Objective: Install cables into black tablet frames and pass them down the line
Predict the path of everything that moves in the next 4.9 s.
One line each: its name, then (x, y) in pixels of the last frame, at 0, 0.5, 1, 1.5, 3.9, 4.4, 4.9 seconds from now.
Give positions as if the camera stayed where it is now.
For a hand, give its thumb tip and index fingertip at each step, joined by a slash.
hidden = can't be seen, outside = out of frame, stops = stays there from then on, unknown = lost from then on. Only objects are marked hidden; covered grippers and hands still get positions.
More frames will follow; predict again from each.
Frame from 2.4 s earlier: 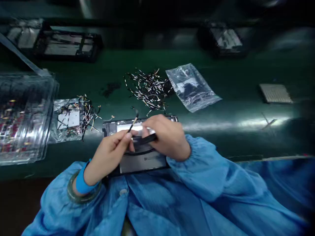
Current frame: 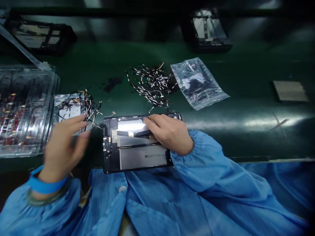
black tablet frame: (141, 143) (142, 143) (143, 142) (142, 142) (158, 140) (116, 81) (80, 28)
black tweezers: (143, 134) (146, 134) (145, 134) (144, 134) hidden hidden (133, 14)
thin black flex cable: (143, 119) (146, 118) (150, 118) (149, 117) hidden hidden hidden
right hand: (150, 125)/(146, 120) (156, 125)/(150, 122) (161, 127)/(155, 123) (161, 126)/(155, 123) (195, 135)/(178, 132) unknown

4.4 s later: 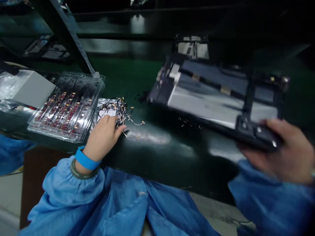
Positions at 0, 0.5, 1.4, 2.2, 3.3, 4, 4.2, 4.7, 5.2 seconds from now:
black tablet frame: (165, 97) (140, 51) hidden (105, 50) stops
black tweezers: hidden (182, 40) hidden (193, 106) (151, 104) (151, 123) (152, 125) (153, 133) (154, 127)
left hand: (125, 125)/(120, 120) (112, 125)/(112, 117) (81, 104)/(77, 102) (137, 129)/(140, 124) (146, 136)/(147, 124) stops

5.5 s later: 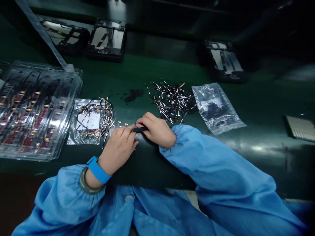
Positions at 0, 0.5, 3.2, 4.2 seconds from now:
black tablet frame: (224, 60) (224, 60) (163, 70) (156, 169)
black tweezers: (141, 129) (144, 130) (231, 44) (266, 134)
left hand: (136, 141)/(136, 132) (136, 140)/(137, 130) (122, 125)/(137, 114) (156, 136)/(151, 125)
right hand: (138, 126)/(136, 125) (141, 125)/(140, 125) (190, 63)/(204, 72) (251, 126)/(242, 123)

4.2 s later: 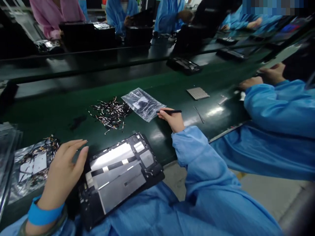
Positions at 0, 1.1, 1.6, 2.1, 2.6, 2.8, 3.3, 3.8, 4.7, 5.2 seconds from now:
black tweezers: (170, 111) (163, 113) (168, 114) (169, 113) (146, 126) (140, 128) (131, 126) (126, 136) (127, 130) (124, 132)
left hand: (88, 150)/(88, 143) (145, 117)/(146, 120) (146, 118)/(146, 121) (147, 118)/(147, 116) (139, 141)/(135, 141) (131, 147)/(130, 145) (105, 153)/(105, 151) (69, 166)/(71, 165) outside outside
right hand: (159, 111)/(160, 111) (152, 113)/(152, 113) (156, 114)/(158, 113) (157, 114)/(159, 115) (139, 126)/(140, 128) (131, 129)/(133, 132) (121, 130)/(124, 130) (115, 143)/(117, 142) (113, 139)/(121, 138) (110, 138)/(121, 139)

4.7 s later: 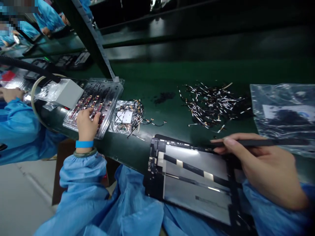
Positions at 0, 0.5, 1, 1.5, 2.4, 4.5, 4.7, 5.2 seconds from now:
black tablet frame: (197, 184) (197, 184) (197, 184) (197, 184) (197, 184) (189, 174) stops
black tweezers: (258, 142) (252, 143) (247, 146) (175, 152) (200, 143) (196, 167) stops
thin black flex cable: hidden (97, 121) (133, 130) (180, 129) (183, 134) (203, 147) (199, 146) (203, 146)
left hand: (99, 113)/(95, 110) (105, 127)/(100, 122) (132, 120)/(136, 121) (177, 140)/(182, 141) (170, 135)/(171, 129) unknown
right hand: (219, 139)/(221, 141) (218, 137)/(222, 143) (220, 142)/(209, 136) (182, 139)/(176, 135) (185, 131)/(180, 134) (210, 159)/(202, 152) stops

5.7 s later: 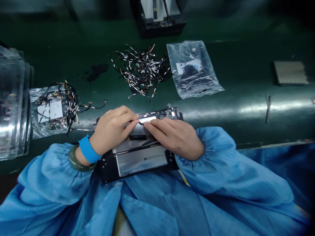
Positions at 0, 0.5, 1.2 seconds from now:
right hand: (153, 130)/(146, 125) (157, 130)/(148, 125) (159, 126)/(153, 122)

